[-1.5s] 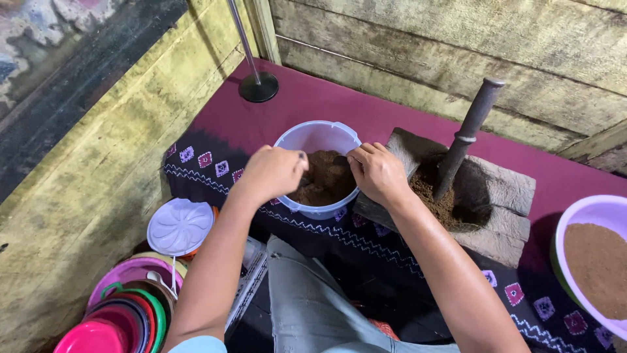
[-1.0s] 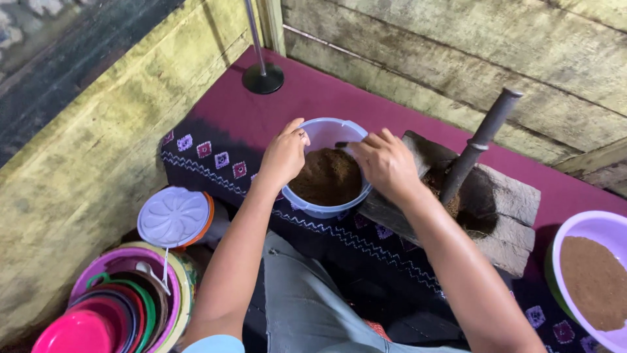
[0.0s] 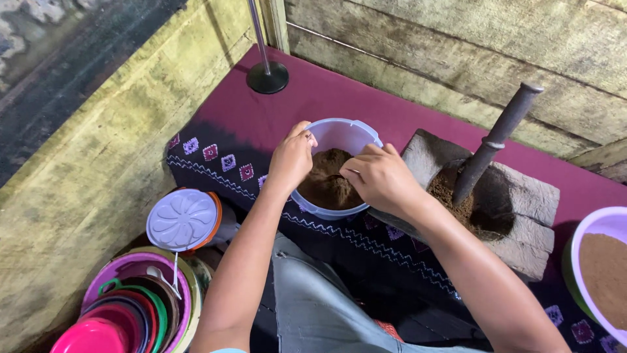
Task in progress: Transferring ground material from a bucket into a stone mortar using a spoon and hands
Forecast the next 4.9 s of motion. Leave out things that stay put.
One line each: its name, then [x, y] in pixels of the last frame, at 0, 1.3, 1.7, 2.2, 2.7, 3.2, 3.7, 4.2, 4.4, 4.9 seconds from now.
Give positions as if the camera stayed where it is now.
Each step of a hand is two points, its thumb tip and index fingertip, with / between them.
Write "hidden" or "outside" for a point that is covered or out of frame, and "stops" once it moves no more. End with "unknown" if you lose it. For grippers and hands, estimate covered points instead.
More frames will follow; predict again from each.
metal spoon: [309, 138] [309, 140] [308, 140] [308, 139] [308, 134] [308, 134] [309, 136] [326, 168] [327, 179] [327, 175]
metal spoon: [338, 177] [341, 162] [346, 179] [341, 183] [325, 172] [346, 158] [354, 156] [354, 158] [354, 159] hidden
left hand: [310, 143]/[313, 148] [310, 142]/[314, 148] [310, 144]/[314, 149] [309, 143]/[314, 146] [309, 138]/[313, 142] [309, 139]/[312, 144] [309, 139]/[313, 146] [325, 166]/[319, 169] [332, 162]/[326, 167] [320, 157]/[320, 160]
right hand: [344, 176]/[347, 175] [347, 152]/[349, 151] [349, 171]/[353, 171] [342, 175]/[348, 179] [335, 149]/[341, 157] [353, 148]/[348, 149] [371, 160]/[368, 153] [359, 153]/[365, 154] stops

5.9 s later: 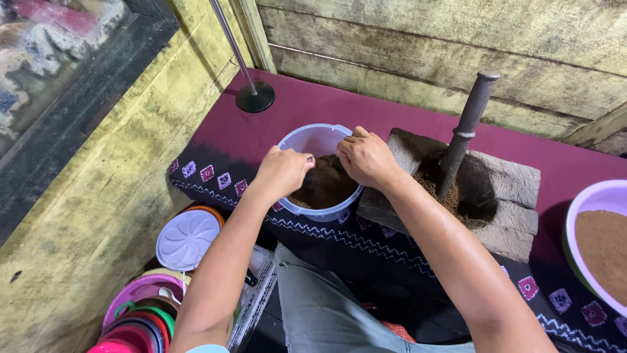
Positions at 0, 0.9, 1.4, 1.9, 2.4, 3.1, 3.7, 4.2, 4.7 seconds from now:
metal spoon: [309, 175] [305, 157] [301, 162] [317, 170] [320, 166] [305, 181] [294, 156] stops
metal spoon: hidden hidden hidden hidden hidden hidden [332, 154] [315, 174] [331, 180]
left hand: [310, 163]/[309, 160] [306, 151]/[306, 154] [301, 158]/[306, 158] [316, 168]/[314, 172] [314, 165]/[319, 166] [305, 164]/[297, 170] [286, 147]/[285, 147] [290, 145]/[297, 148] [288, 145]/[296, 148]
right hand: [340, 157]/[346, 158] [341, 157]/[345, 157] [340, 155]/[346, 157] [340, 156]/[345, 156] [340, 157]/[346, 157] [340, 156]/[346, 156] [338, 155]/[342, 152] [314, 169]/[328, 173] [336, 173]/[338, 174]

